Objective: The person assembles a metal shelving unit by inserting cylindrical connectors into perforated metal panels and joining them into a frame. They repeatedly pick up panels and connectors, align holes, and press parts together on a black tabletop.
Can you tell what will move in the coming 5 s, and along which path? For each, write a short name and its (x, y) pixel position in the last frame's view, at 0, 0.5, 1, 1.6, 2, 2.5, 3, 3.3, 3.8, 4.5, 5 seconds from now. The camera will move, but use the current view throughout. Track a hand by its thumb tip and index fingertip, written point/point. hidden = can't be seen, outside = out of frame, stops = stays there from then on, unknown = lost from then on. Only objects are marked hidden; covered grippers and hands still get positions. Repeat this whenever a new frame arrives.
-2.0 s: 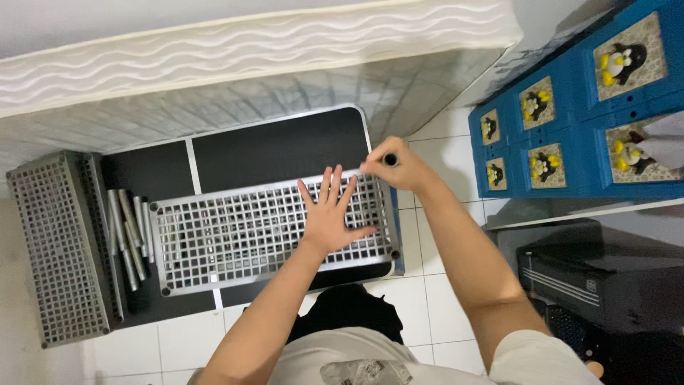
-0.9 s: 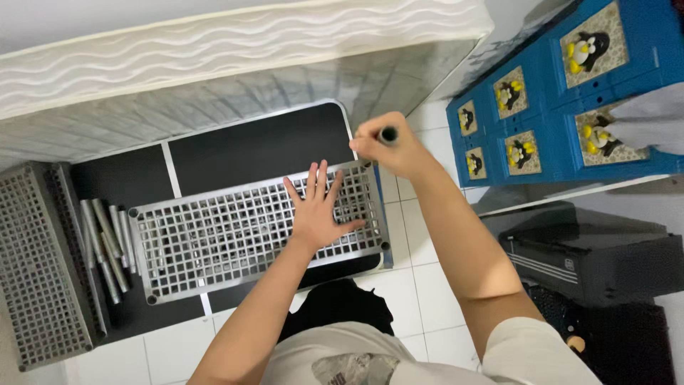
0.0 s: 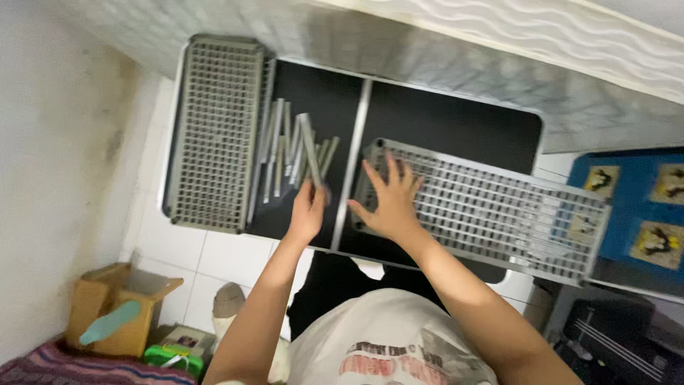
gray perforated shelf panel: (483, 212) (475, 209) (473, 202) (468, 213) (525, 252) (554, 280) (560, 283) (571, 277) (550, 253) (576, 210) (579, 213)
gray perforated shelf panel with feet: (366, 187) (366, 187) (366, 187) (390, 209) (412, 228) (432, 261) (430, 260) (436, 256) (424, 237) (453, 175) (460, 184)
gray metal tube: (311, 152) (321, 126) (330, 127) stops
gray metal tube: hidden hidden hidden hidden (405, 184) (424, 208) (423, 210) (425, 204) (428, 177) (458, 101) (480, 97)
gray metal tube: hidden hidden hidden hidden (387, 259) (469, 331) (492, 360) (495, 349) (465, 306) (439, 220) (462, 237)
short gray plastic foot: hidden hidden hidden hidden hidden (374, 287) (377, 291) (388, 283) (385, 262) (371, 187) (366, 197)
left hand: (322, 187)/(323, 193) (323, 150)/(315, 152) (349, 172)/(348, 167) (375, 148)/(382, 153) (424, 198)/(422, 191) (445, 227)/(437, 223) (441, 239)/(424, 234) (448, 217)/(439, 215) (444, 186)/(449, 155) (435, 221)/(439, 215) (446, 230)/(447, 217)
right hand: (351, 206)/(366, 167) (360, 211)/(365, 177) (394, 196)/(394, 179) (354, 152)/(376, 154) (429, 197)/(454, 197) (466, 216)/(487, 218) (462, 223)/(487, 221) (460, 218)/(482, 218) (461, 176)/(478, 178) (454, 237)/(470, 171) (475, 249)/(489, 214)

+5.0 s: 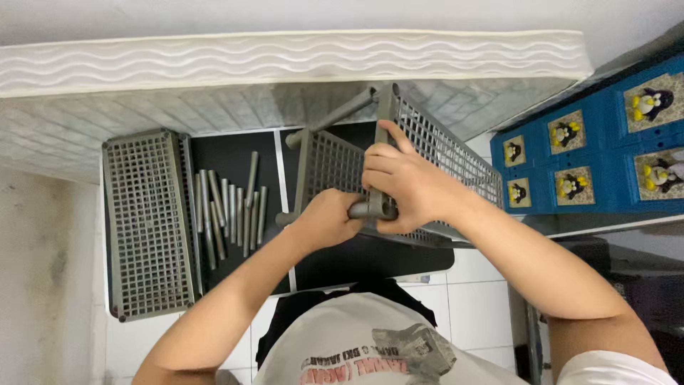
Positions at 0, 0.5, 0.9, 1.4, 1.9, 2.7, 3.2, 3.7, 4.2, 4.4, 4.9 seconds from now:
gray perforated shelf panel: (444, 171) (443, 193) (435, 184) (439, 214) (462, 228) (396, 162) (385, 155) (366, 144) (353, 139) (351, 133) (355, 157)
gray perforated shelf panel with feet: (358, 182) (364, 217) (367, 225) (372, 245) (361, 258) (377, 211) (374, 200) (356, 198) (388, 192) (388, 188) (398, 198)
gray metal tube: (340, 113) (335, 142) (332, 134) (329, 154) (301, 179) hidden hidden hidden hidden hidden hidden
gray metal tube: (337, 214) (336, 231) (325, 216) (323, 240) (294, 250) (310, 209) (332, 181) (332, 181) (325, 176) (323, 170) (345, 215)
short gray plastic foot: (285, 219) (282, 224) (279, 228) (271, 253) (264, 275) hidden hidden hidden hidden hidden hidden
left hand: (366, 223)/(363, 212) (366, 244)/(362, 245) (348, 212)/(344, 208) (350, 232)/(348, 231) (327, 241)/(319, 249) (316, 212)/(305, 222) (290, 209)/(266, 189) (441, 192)/(466, 156) (434, 166)/(452, 130) (432, 166)/(443, 132) (452, 153)/(460, 86)
right hand: (379, 227)/(375, 194) (375, 246)/(370, 215) (355, 222)/(359, 197) (361, 238)/(359, 211) (397, 232)/(400, 204) (454, 181)/(483, 159) (485, 204)/(503, 180) (441, 198)/(438, 192) (463, 164)/(441, 181) (461, 163)/(436, 182) (446, 201)/(444, 200)

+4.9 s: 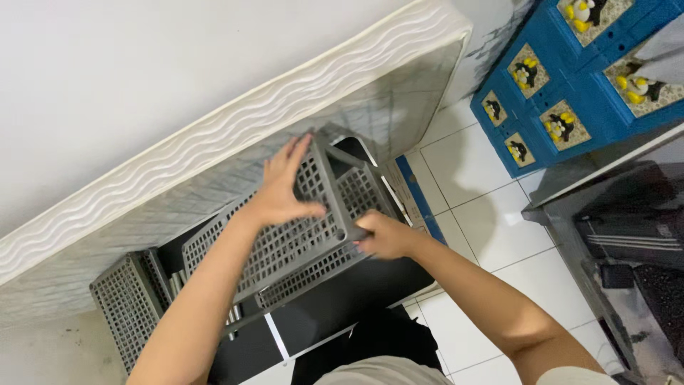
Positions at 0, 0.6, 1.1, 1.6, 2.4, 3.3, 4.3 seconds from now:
gray perforated shelf panel: (269, 230) (257, 216) (262, 212) (264, 218) (271, 197) (175, 236) (186, 214)
gray perforated shelf panel with feet: (326, 251) (357, 191) (363, 187) (361, 190) (296, 253) (246, 232) (248, 280)
gray metal tube: (240, 323) hidden hidden hidden (211, 286) hidden outside
left hand: (326, 211)/(305, 137) (316, 147)/(300, 148) (326, 153)/(307, 147) (320, 155)/(305, 134) (318, 209)/(340, 183) (322, 232)/(298, 199) (303, 231)/(287, 195)
right hand: (363, 244)/(363, 241) (349, 241)/(345, 231) (351, 246)/(348, 234) (351, 248)/(358, 240) (355, 237)/(351, 232) (329, 239)/(330, 216) (350, 246)/(360, 247)

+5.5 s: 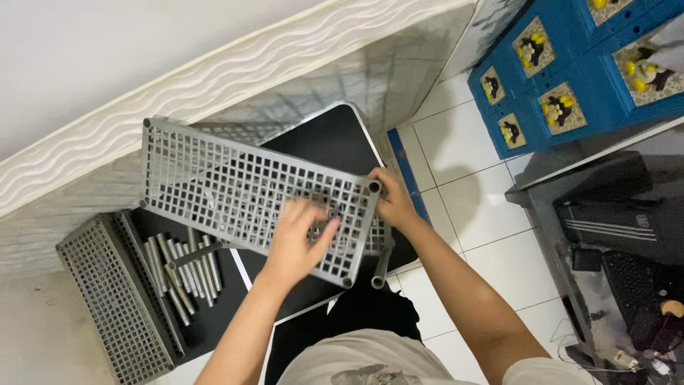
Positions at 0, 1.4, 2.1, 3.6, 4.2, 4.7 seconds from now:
gray perforated shelf panel: (256, 201) (229, 218) (209, 252) (119, 332) (86, 351) (86, 351)
gray perforated shelf panel with feet: (310, 230) (323, 249) (301, 249) (301, 249) (309, 257) (262, 327)
gray metal tube: hidden hidden hidden (245, 235) (258, 240) (235, 297)
gray metal tube: (195, 256) hidden (217, 332) (217, 332) (270, 307) outside
short gray plastic foot: hidden hidden hidden hidden (271, 296) (236, 384)
left hand: (338, 225)/(323, 220) (341, 202)/(311, 195) (333, 190)/(315, 174) (153, 325)/(146, 332) (194, 299)/(179, 291) (228, 295)/(217, 273)
right hand: (363, 191)/(368, 186) (352, 199)/(360, 204) (336, 213)/(340, 198) (199, 319)/(206, 301) (252, 239)/(263, 228) (231, 297)/(243, 285)

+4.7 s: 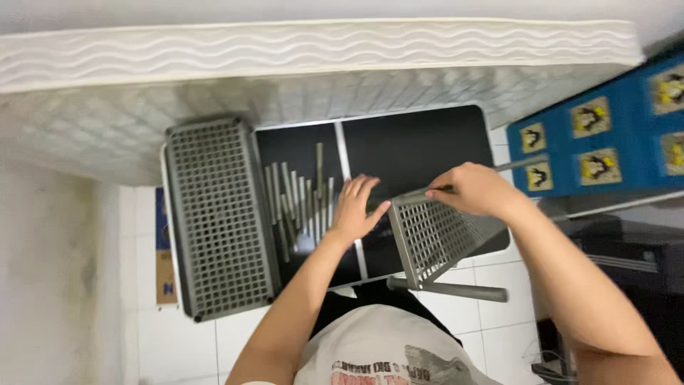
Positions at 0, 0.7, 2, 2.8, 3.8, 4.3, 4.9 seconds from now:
gray perforated shelf panel with feet: (444, 233) (468, 232) (465, 213) (439, 187) (462, 125) (453, 118) (453, 118)
gray metal tube: (454, 190) (554, 188) (549, 163) (569, 131) (581, 160) (416, 234) (323, 204)
gray metal tube: (462, 291) (556, 310) (549, 284) (525, 249) (533, 167) (540, 166) (540, 166)
short gray plastic foot: (399, 283) (470, 308) (468, 287) (441, 262) (482, 153) (469, 141) (469, 141)
left hand: (387, 204)/(375, 182) (501, 169)/(462, 181) (494, 145)/(455, 157) (457, 121)/(425, 135) (458, 163)/(462, 132) (359, 176)/(350, 153) (304, 238)/(297, 232)
right hand: (430, 196)/(432, 191) (526, 165)/(539, 185) (528, 140)/(532, 160) (550, 117)/(556, 135) (551, 170)/(573, 152) (399, 242)/(401, 236) (312, 205)/(315, 188)

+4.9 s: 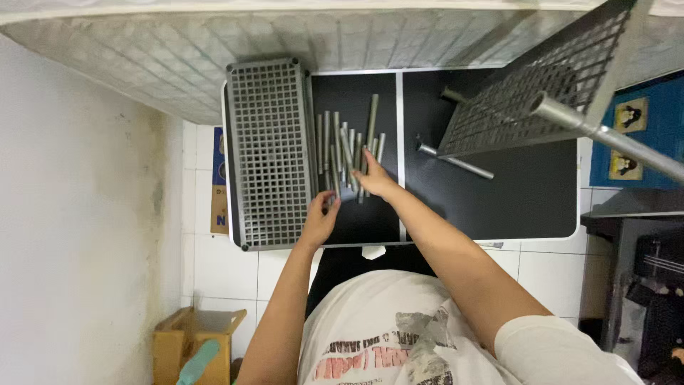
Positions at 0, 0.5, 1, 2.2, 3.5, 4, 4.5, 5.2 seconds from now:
gray perforated shelf panel with feet: (534, 91) (534, 91) (556, 87) (565, 97) (553, 89) (544, 92) (525, 101) (525, 101)
gray metal tube: (641, 153) (641, 153) (595, 186) (617, 182) (629, 173) (614, 172) (543, 213) (347, 175)
short gray plastic foot: (556, 111) (556, 111) (534, 141) (504, 135) hidden hidden (495, 159) (310, 216)
left hand: (338, 203)/(332, 196) (401, 182)/(397, 155) (513, 146)/(521, 127) (471, 142)/(474, 141) (565, 181)/(590, 125) (560, 182)/(589, 126) (477, 168)/(482, 114) (325, 212)/(313, 210)
right hand: (352, 172)/(358, 155) (442, 194)/(438, 187) (552, 182)/(560, 174) (576, 163)/(554, 174) (577, 161)/(575, 164) (571, 163)/(571, 166) (537, 213)/(514, 201) (341, 174)/(350, 144)

